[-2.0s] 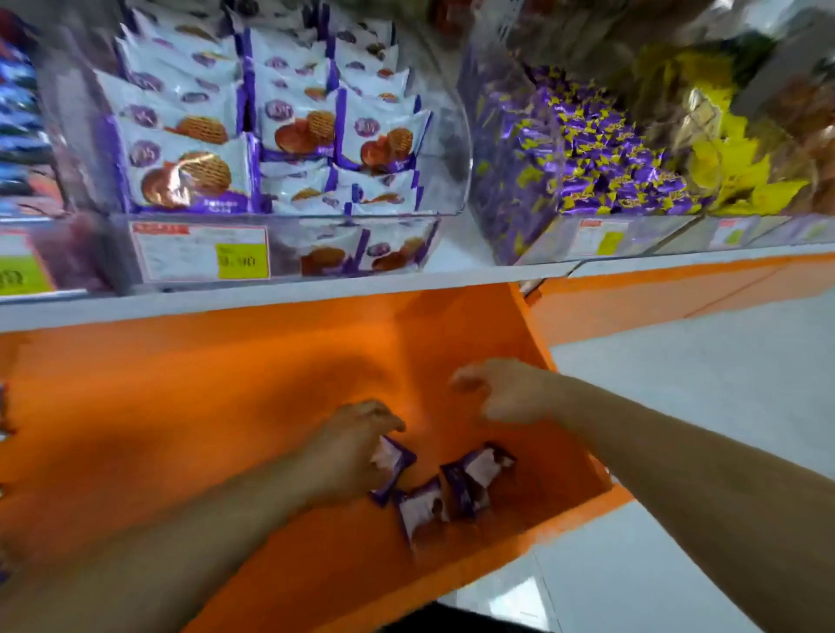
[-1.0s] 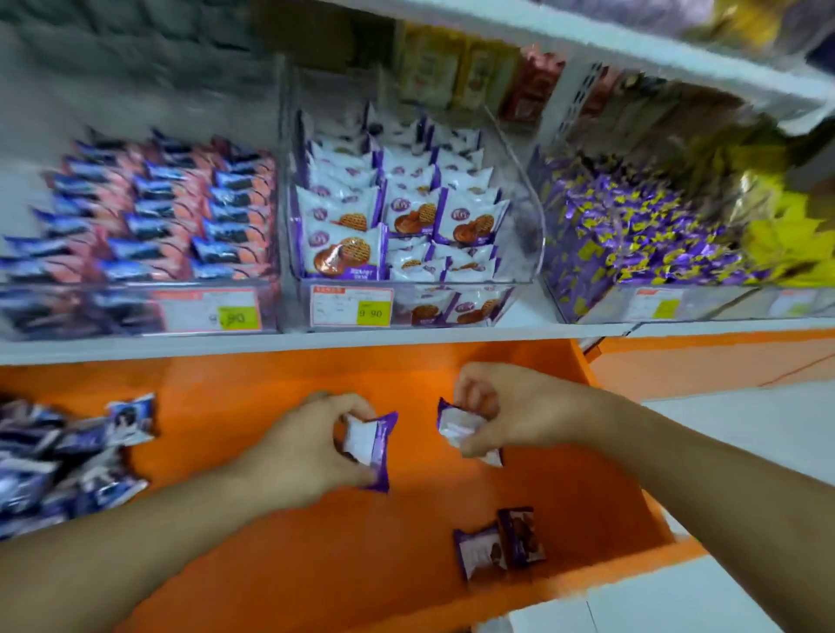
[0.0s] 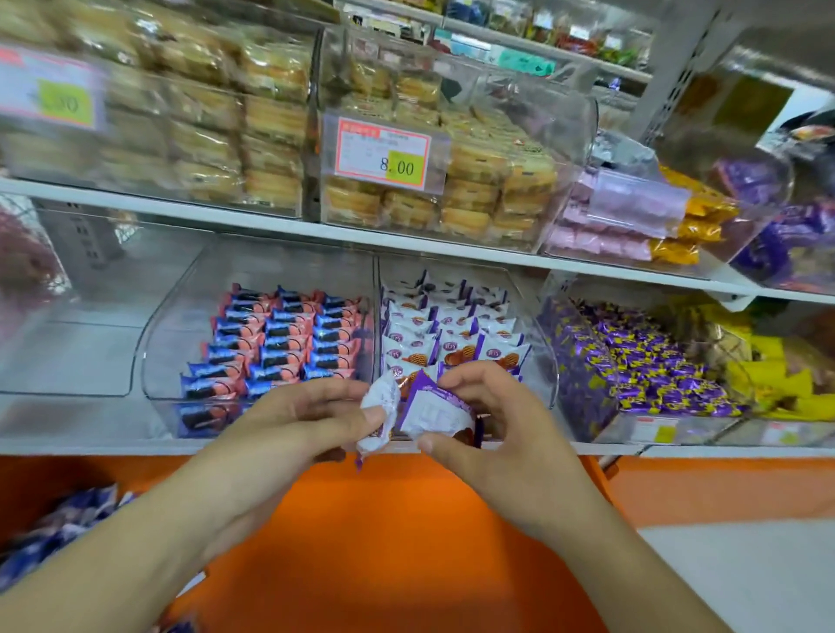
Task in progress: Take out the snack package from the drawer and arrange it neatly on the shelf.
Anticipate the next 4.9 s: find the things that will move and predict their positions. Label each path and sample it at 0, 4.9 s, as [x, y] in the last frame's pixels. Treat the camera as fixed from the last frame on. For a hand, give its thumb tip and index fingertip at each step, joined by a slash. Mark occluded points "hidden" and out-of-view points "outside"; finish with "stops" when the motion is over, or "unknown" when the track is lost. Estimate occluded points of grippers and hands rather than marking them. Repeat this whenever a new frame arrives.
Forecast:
purple and white cookie packet: [380, 412] [457, 364]
left hand: [377, 420]/[380, 397] [454, 601]/[448, 571]
right hand: [421, 440]/[443, 388] [532, 622]/[523, 594]

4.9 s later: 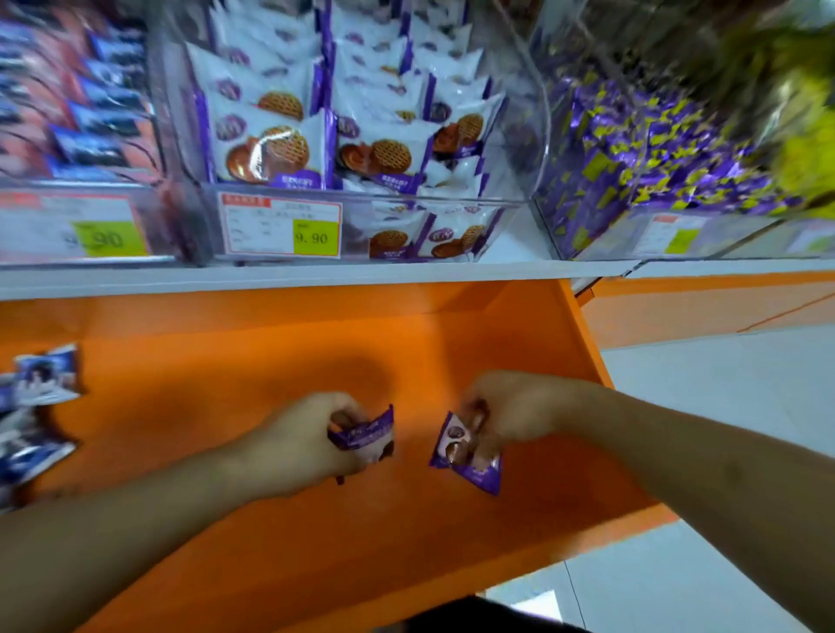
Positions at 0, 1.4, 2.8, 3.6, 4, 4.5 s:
purple and white cookie packet: [367, 440] [121, 164] [396, 179] [401, 182] [403, 187] [395, 187]
purple and white cookie packet: [467, 454] [255, 120] [452, 138] [460, 142] [459, 135] [453, 147]
left hand: [382, 462]/[376, 430] outside/[58, 73] [378, 150]/[399, 107] [365, 162]/[404, 138] [377, 156]/[404, 143] [374, 150]/[370, 128]
right hand: [476, 470]/[468, 442] [308, 163]/[345, 82] [482, 161]/[468, 127] [483, 159]/[470, 125] [462, 128]/[449, 114] [414, 157]/[407, 120]

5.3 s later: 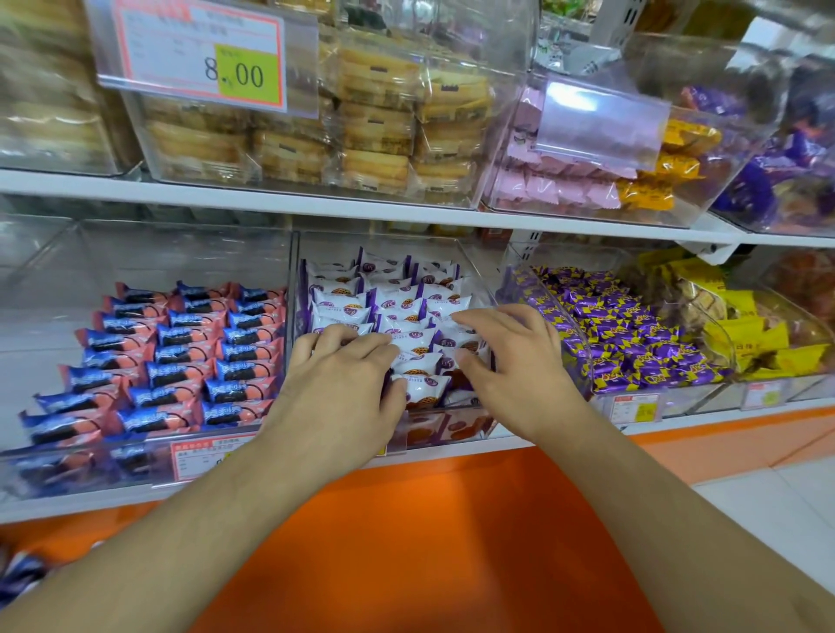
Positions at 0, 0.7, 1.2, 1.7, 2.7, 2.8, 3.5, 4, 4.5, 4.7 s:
left hand: [404, 375]/[401, 343] [405, 378]/[405, 338] [173, 565]/[211, 470] outside outside outside outside outside outside outside
right hand: [458, 350]/[455, 316] [484, 373]/[476, 345] [397, 409]/[385, 373] outside outside outside outside outside outside outside

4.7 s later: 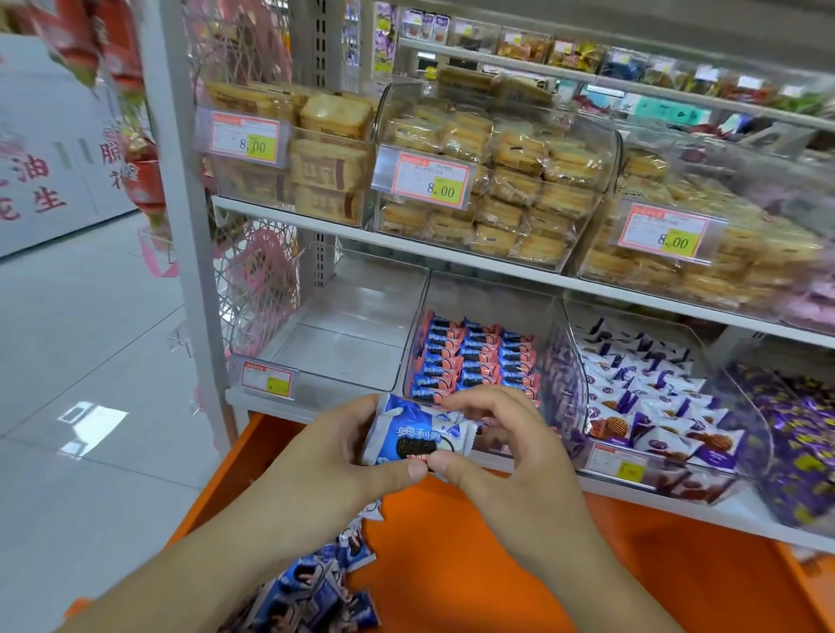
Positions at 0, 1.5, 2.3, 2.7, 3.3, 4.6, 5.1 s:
blue and white cookie packet: [388, 426] [320, 295] stops
blue and white cookie packet: [419, 436] [329, 302] stops
blue and white cookie packet: hidden hidden hidden hidden hidden [205, 473] [245, 426]
blue and white cookie packet: hidden hidden hidden hidden hidden [243, 566] [308, 449]
right hand: [432, 460]/[443, 410] [326, 311]/[331, 294] [322, 310]/[331, 284] [299, 315]/[307, 288] [294, 570]/[293, 522] [237, 583]/[237, 558] [309, 459]/[324, 432]

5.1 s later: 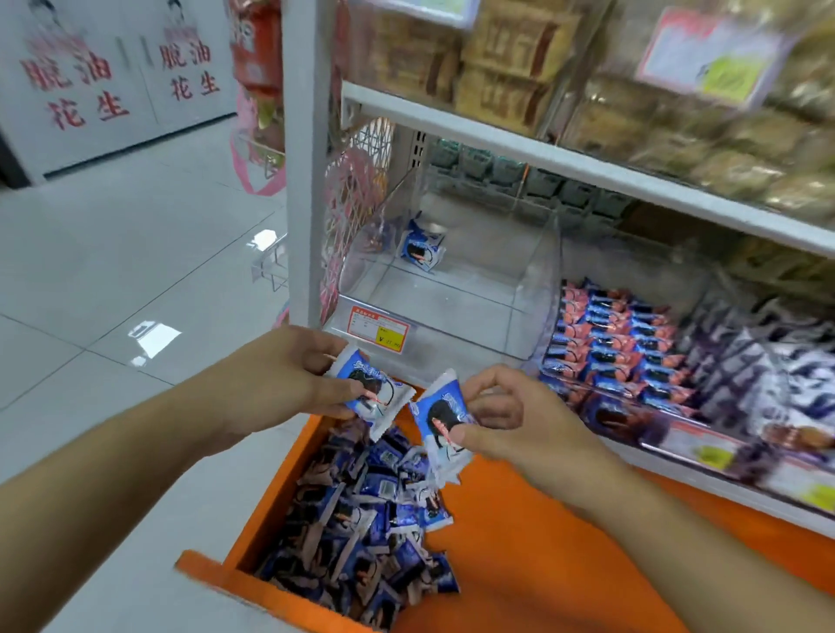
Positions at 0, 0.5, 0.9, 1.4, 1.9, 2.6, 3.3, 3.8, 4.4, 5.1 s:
blue and white cookie packet: [369, 388] [494, 372] [492, 340] [414, 256] stops
blue and white cookie packet: [444, 424] [515, 397] [512, 370] [425, 273] [416, 267] stops
blue and white cookie packet: hidden hidden hidden hidden hidden hidden hidden hidden [340, 457] [427, 441]
left hand: [363, 388]/[371, 371] [536, 408]/[531, 379] [525, 378]/[534, 339] [389, 287]/[383, 205] [367, 292]/[350, 200] [368, 285]/[352, 200] [338, 338]/[343, 274] [282, 475]/[318, 396] [288, 474]/[325, 393] [438, 397]/[436, 381]
right hand: [446, 437]/[460, 405] [541, 399]/[550, 368] [528, 389]/[540, 342] [422, 283]/[434, 255] [414, 274]/[422, 252] [418, 271]/[429, 244] [419, 278]/[427, 247] [335, 459]/[355, 418] [316, 476]/[340, 437] [415, 459]/[443, 380]

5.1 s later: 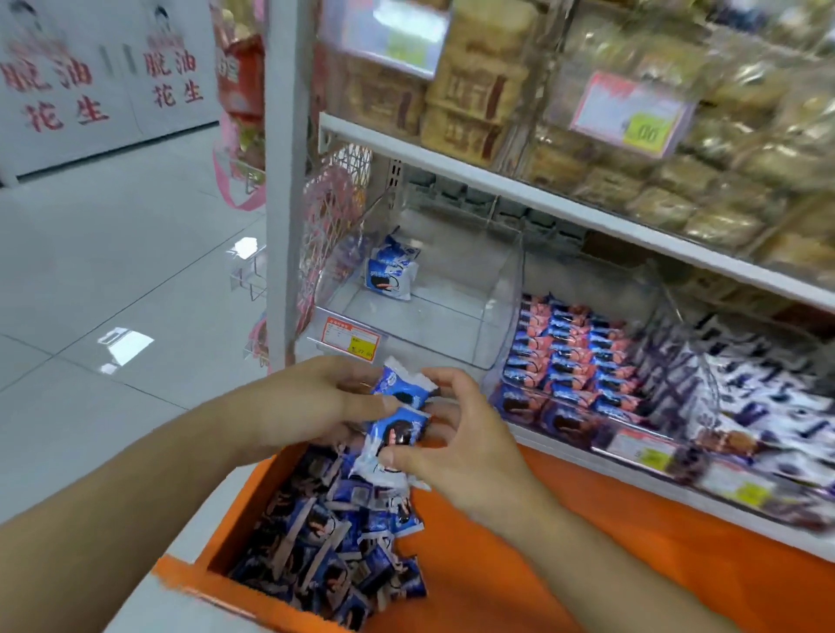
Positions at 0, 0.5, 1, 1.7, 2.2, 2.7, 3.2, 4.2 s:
blue and white cookie packet: [404, 386] [468, 403] [507, 394] [392, 264] [376, 281] [375, 282] stops
blue and white cookie packet: [391, 442] [540, 419] [537, 409] [400, 272] [374, 291] [373, 292] stops
left hand: [402, 402]/[403, 387] [470, 372]/[481, 394] [544, 418]/[549, 400] [343, 288]/[332, 222] [338, 299]/[321, 228] [336, 302]/[328, 230] [334, 312]/[330, 237] [256, 488]/[301, 406]
right hand: [380, 460]/[408, 386] [536, 434]/[553, 413] [540, 422]/[558, 395] [394, 282]/[412, 261] [370, 301]/[383, 274] [369, 297]/[393, 262] [370, 296]/[390, 260] [335, 500]/[343, 440]

